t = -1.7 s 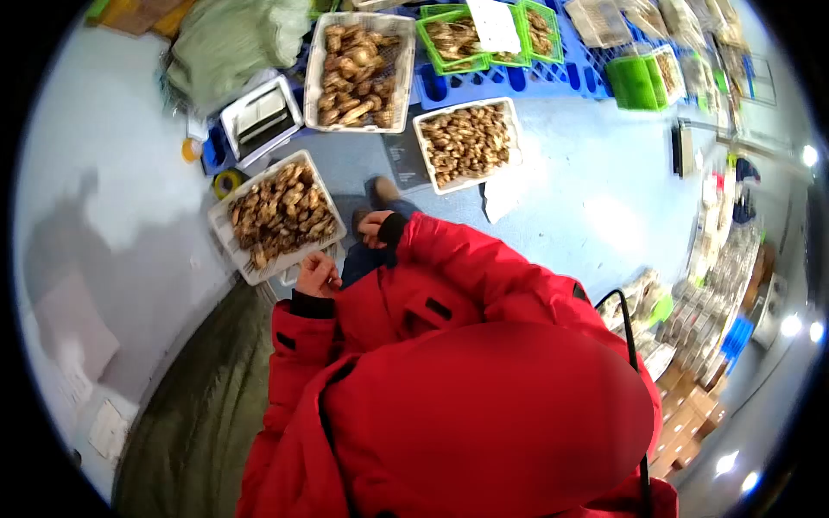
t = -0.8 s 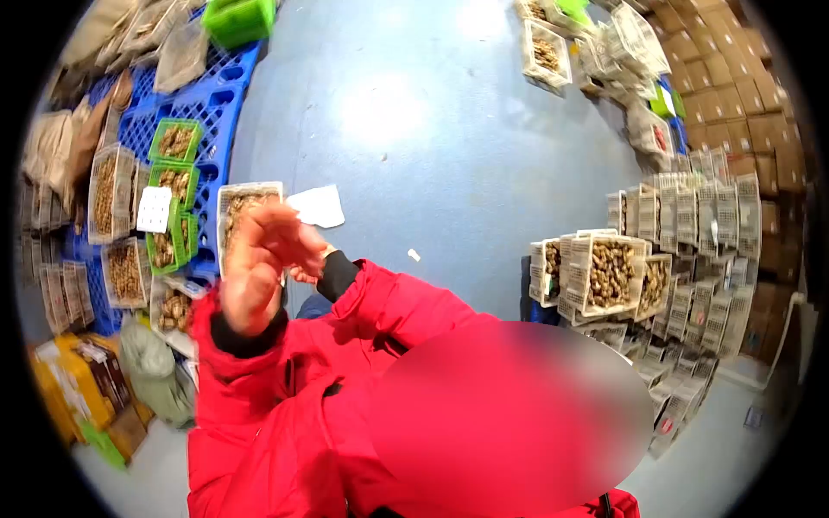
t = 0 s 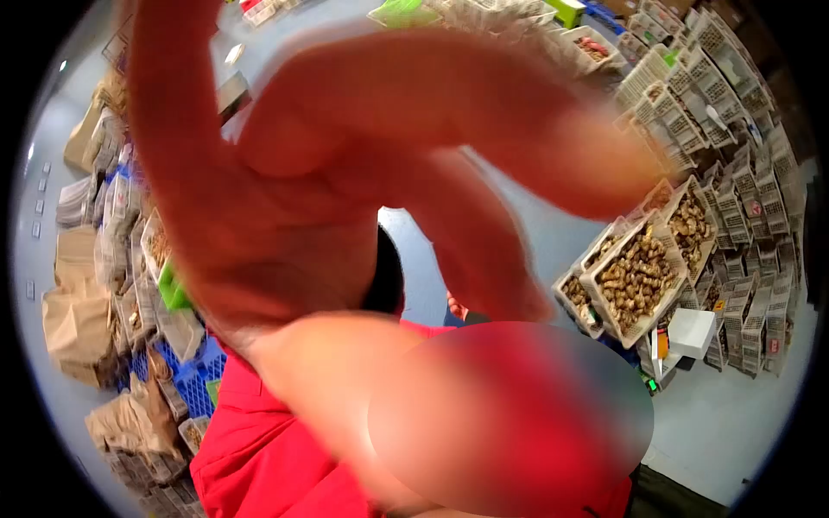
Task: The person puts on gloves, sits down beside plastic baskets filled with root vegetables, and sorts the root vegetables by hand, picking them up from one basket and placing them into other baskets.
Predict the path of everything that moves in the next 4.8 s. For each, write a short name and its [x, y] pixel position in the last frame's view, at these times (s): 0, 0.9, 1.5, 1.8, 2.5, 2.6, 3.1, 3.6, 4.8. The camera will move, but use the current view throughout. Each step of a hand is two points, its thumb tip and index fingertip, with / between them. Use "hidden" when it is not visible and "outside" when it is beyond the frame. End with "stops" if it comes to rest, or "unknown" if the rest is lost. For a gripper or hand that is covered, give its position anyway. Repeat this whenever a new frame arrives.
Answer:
pair of pink rubber gloves: hidden [595, 44] [595, 44] [595, 44] [594, 46] [593, 47] outside outside outside
left hand: [345, 340]/[305, 33] [580, 16]/[582, 23] outside outside [568, 1]/[569, 3] [568, 0]/[570, 3] outside outside outside
right hand: [450, 282]/[445, 287] [600, 70]/[598, 73] [596, 31]/[595, 33] [602, 31]/[601, 34] [587, 45]/[592, 48] [589, 47]/[591, 51] outside outside outside

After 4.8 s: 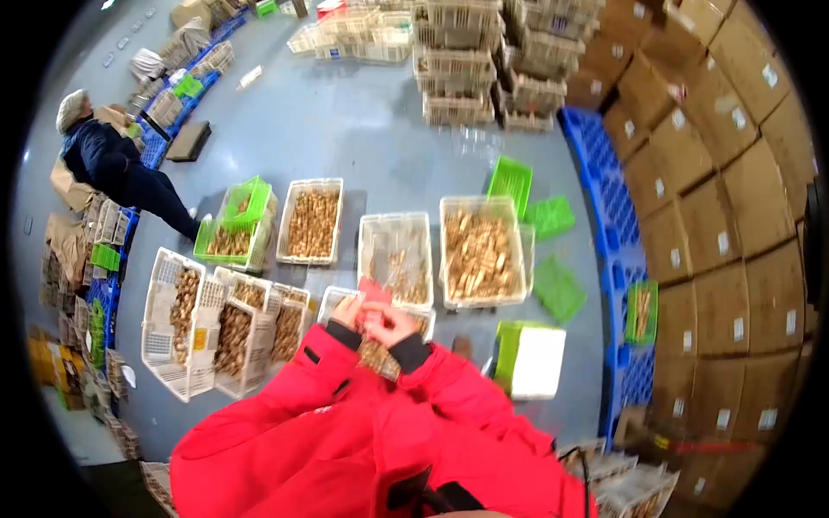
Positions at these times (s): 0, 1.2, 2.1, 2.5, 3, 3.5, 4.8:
pair of pink rubber gloves: [372, 302] [466, 329] [451, 318] [388, 353] [405, 368] [409, 324] [400, 306]
left hand: [362, 299]/[367, 300] [441, 309]/[439, 324] [443, 307]/[450, 297] [379, 350]/[378, 336] [391, 370]/[391, 352] [400, 332]/[400, 322] [382, 327]/[383, 317]
right hand: [371, 324]/[367, 308] [460, 311]/[444, 287] [391, 226]/[365, 165] [111, 227]/[85, 181] unknown

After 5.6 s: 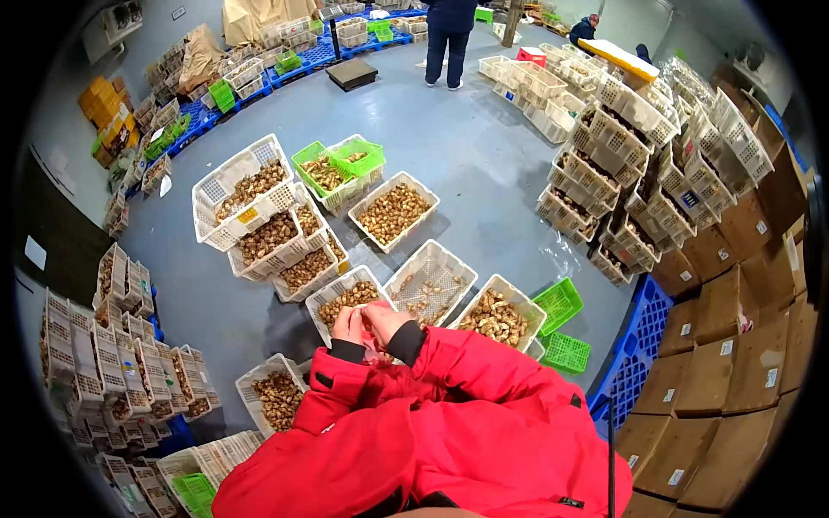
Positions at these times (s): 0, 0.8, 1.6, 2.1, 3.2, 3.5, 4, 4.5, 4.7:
left hand: [357, 311]/[362, 315] [390, 333]/[392, 320] [418, 309]/[416, 314] [423, 318]/[420, 320] [391, 297]/[393, 302] [388, 302]/[390, 303] [394, 312]/[392, 307] [405, 314]/[411, 312] [398, 314]/[391, 319]
right hand: [369, 326]/[366, 310] [384, 333]/[390, 329] [418, 245]/[396, 247] [413, 257]/[390, 262] [397, 318]/[395, 326] [393, 323]/[396, 328] [419, 296]/[413, 302] [410, 307]/[409, 304] [405, 311]/[403, 307]

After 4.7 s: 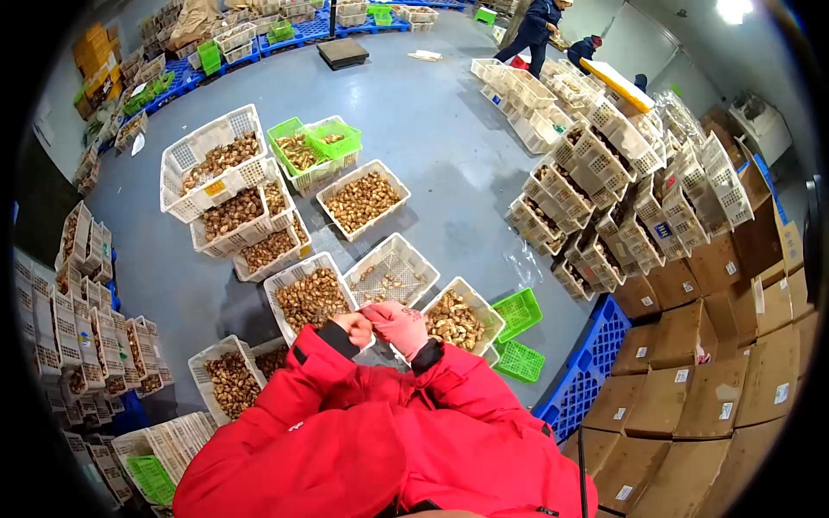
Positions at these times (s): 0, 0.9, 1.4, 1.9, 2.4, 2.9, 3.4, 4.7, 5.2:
left hand: [362, 316]/[355, 320] [360, 303]/[360, 283] [320, 310]/[325, 295] [316, 287]/[311, 270] [326, 330]/[318, 325] [306, 358]/[305, 353] [305, 379]/[298, 382] [341, 431]/[347, 431] [321, 416]/[322, 412]
right hand: [372, 316]/[369, 310] [338, 367]/[339, 371] [307, 336]/[309, 341] [313, 312]/[312, 321] [330, 367]/[332, 371] [319, 380]/[321, 383] [316, 367]/[318, 371] [321, 343]/[312, 337] [336, 350]/[326, 340]

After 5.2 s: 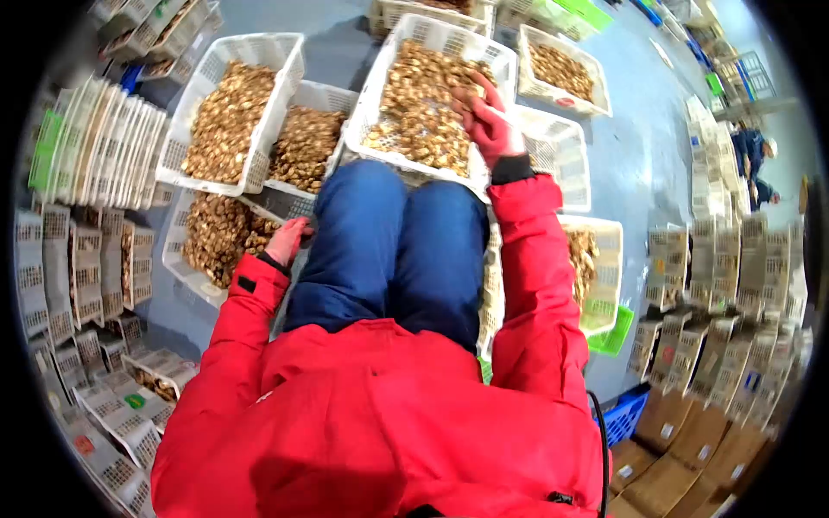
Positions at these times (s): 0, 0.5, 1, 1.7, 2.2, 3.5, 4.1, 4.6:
small brown root vegetable: [466, 97] [272, 64] hidden hidden hidden hidden hidden hidden
left hand: [303, 223]/[310, 220] [287, 217]/[291, 214] [285, 164]/[300, 168] [235, 172]/[234, 167] [233, 167]/[235, 164] [201, 116]/[212, 110] [233, 121]/[245, 115] [293, 118]/[297, 122]
right hand: [474, 107]/[473, 80] [325, 48]/[332, 39] [530, 130]/[520, 128] [463, 139]/[455, 140] [458, 140]/[450, 143] [463, 140]/[453, 143] [467, 140]/[458, 141] [460, 119]/[457, 120]

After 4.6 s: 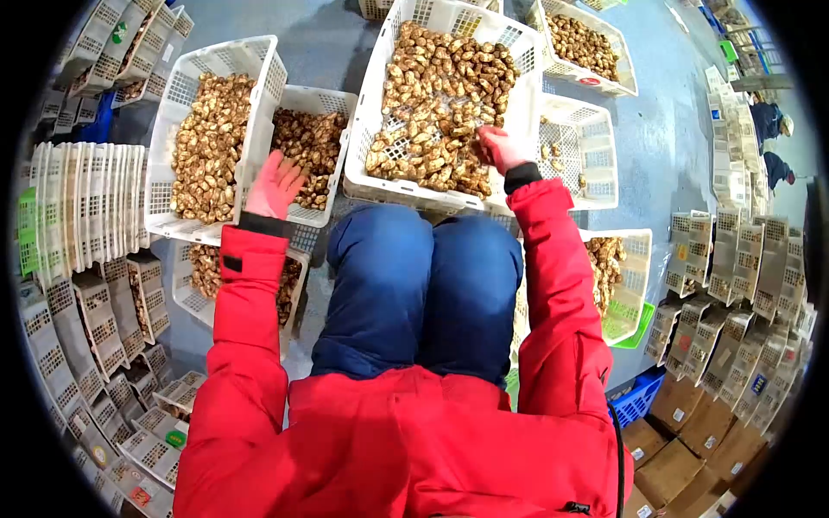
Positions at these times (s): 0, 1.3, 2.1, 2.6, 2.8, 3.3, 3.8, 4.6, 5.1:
pale elongated root vegetable: hidden [421, 123] [367, 160] [369, 157] [363, 158] [381, 148] hidden hidden hidden
left hand: [276, 158]/[283, 153] [417, 123]/[412, 110] [260, 134]/[326, 100] [270, 136]/[339, 101] [272, 135]/[343, 103] [337, 148]/[361, 119] [381, 161]/[381, 150] [370, 159]/[362, 124] [292, 138]/[338, 103]
right hand: [480, 129]/[477, 130] [435, 134]/[429, 110] [391, 159]/[380, 136] [395, 153]/[381, 135] [391, 148]/[374, 134] [405, 136]/[393, 120] [453, 111]/[439, 108] [376, 144]/[379, 125] [374, 152]/[368, 121]

